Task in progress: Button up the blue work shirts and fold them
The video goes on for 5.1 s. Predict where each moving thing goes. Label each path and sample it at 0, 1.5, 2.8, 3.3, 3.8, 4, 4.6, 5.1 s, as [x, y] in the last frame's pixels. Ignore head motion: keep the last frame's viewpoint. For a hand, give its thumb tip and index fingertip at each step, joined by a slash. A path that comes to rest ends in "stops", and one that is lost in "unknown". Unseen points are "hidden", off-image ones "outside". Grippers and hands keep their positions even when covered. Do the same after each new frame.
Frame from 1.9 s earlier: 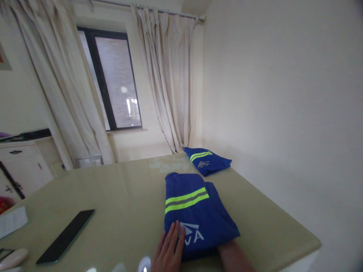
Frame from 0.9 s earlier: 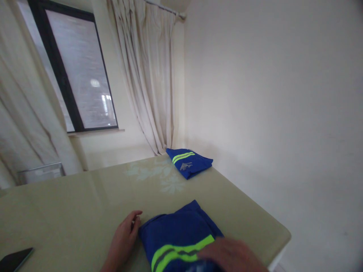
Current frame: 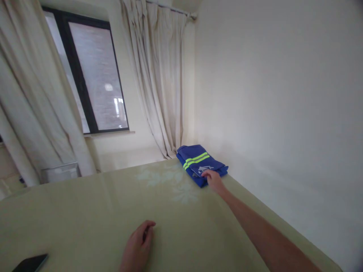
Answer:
blue work shirt with reflective stripes: [200, 161] [199, 163] hidden [146, 226] [152, 196] [153, 205] [157, 210] [160, 212]
left hand: [151, 227]/[154, 226] [167, 236]/[167, 220] unknown
right hand: [208, 177]/[200, 177] [192, 178]/[197, 178] [181, 205]/[182, 194] [161, 238]/[163, 208] [199, 191]/[195, 189] [203, 195]/[202, 185] [190, 200]/[186, 199] [190, 204]/[185, 199]

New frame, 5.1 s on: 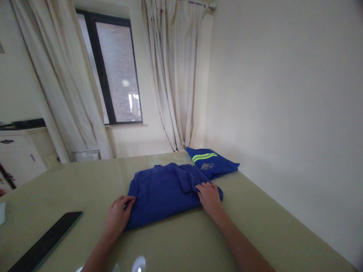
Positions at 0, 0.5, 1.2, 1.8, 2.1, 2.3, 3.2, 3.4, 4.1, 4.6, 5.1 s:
blue work shirt with reflective stripes: [170, 194] [168, 216] [164, 198] [166, 208] [167, 200] [166, 192] [168, 206] [167, 201] [162, 196] [161, 197] [165, 204]
left hand: [134, 198]/[135, 198] [142, 216]/[143, 211] [140, 204]/[141, 197] [141, 221]/[144, 212] [145, 211]/[149, 201] [141, 198]/[141, 188] [164, 259]/[168, 217] [163, 225]/[164, 205] [161, 213]/[161, 199] [160, 212]/[161, 200] [159, 215]/[160, 203]
right hand: [198, 191]/[193, 186] [210, 184]/[210, 189] [200, 183]/[195, 181] [202, 194]/[200, 199] [196, 193]/[193, 196] [193, 189]/[189, 191] [212, 181]/[214, 185] [215, 199]/[222, 208] [194, 199]/[197, 188] [199, 199]/[200, 194] [213, 192]/[212, 190]

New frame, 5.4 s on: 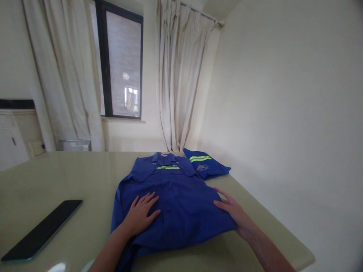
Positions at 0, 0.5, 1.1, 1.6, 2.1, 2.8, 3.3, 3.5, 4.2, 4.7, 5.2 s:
blue work shirt with reflective stripes: [168, 202] [166, 203] [164, 184] [165, 189] stops
left hand: [159, 210]/[159, 197] [167, 230]/[165, 207] [165, 192]/[163, 183] [156, 200]/[160, 197] [162, 200]/[161, 208] [169, 201]/[162, 211] [171, 197]/[167, 208] [170, 199]/[168, 207] [167, 210]/[163, 208] [167, 218]/[168, 211] [169, 215]/[168, 209]
right hand: [213, 201]/[211, 188] [183, 211]/[184, 194] [170, 176]/[169, 172] [164, 222]/[164, 212] [166, 218]/[167, 215] [168, 210]/[167, 212] [167, 208]/[167, 210] [168, 208]/[168, 209] [169, 212]/[166, 213] [169, 215]/[168, 214] [170, 215]/[168, 214]

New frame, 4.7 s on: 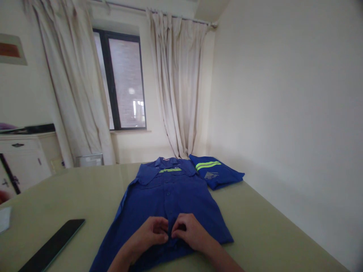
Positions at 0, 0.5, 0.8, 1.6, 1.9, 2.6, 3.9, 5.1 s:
blue work shirt with reflective stripes: [168, 206] [168, 206] [168, 206] [167, 205] [169, 204] [168, 206] [169, 211] [168, 214]
left hand: [169, 241]/[171, 231] [172, 237]/[172, 228] [173, 235]/[170, 227] [173, 234]/[168, 231] [174, 236]/[168, 237] [170, 242]/[169, 240] [178, 265]/[170, 260] [169, 216]/[164, 226]
right hand: [173, 236]/[171, 235] [174, 237]/[171, 235] [174, 236]/[171, 236] [173, 233]/[173, 233] [174, 240]/[173, 237] [177, 241]/[175, 238] [177, 224]/[172, 216] [171, 225]/[168, 227]

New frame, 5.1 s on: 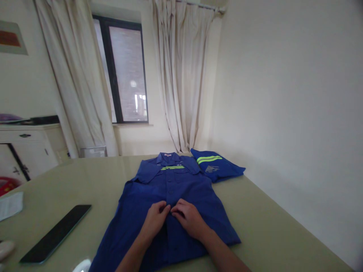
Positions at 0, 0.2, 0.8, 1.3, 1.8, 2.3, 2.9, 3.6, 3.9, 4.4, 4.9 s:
blue work shirt with reflective stripes: [170, 203] [172, 203] [173, 203] [172, 204] [173, 204] [173, 217] [173, 214] [174, 215] [174, 221] stops
left hand: [171, 205]/[166, 214] [173, 205]/[170, 215] [175, 204]/[176, 212] [173, 204]/[175, 205] [180, 231]/[181, 209] [164, 225]/[175, 214] [174, 197]/[172, 198] [176, 216]/[181, 204] [174, 236]/[181, 221] [170, 190]/[169, 189] [170, 192]/[172, 193]
right hand: [173, 213]/[170, 214] [175, 209]/[173, 212] [176, 208]/[177, 212] [175, 208]/[178, 212] [178, 204]/[175, 198] [175, 208]/[174, 208] [175, 200]/[173, 202] [179, 198]/[175, 197] [172, 199]/[172, 196] [174, 199]/[172, 199] [173, 197]/[172, 199]

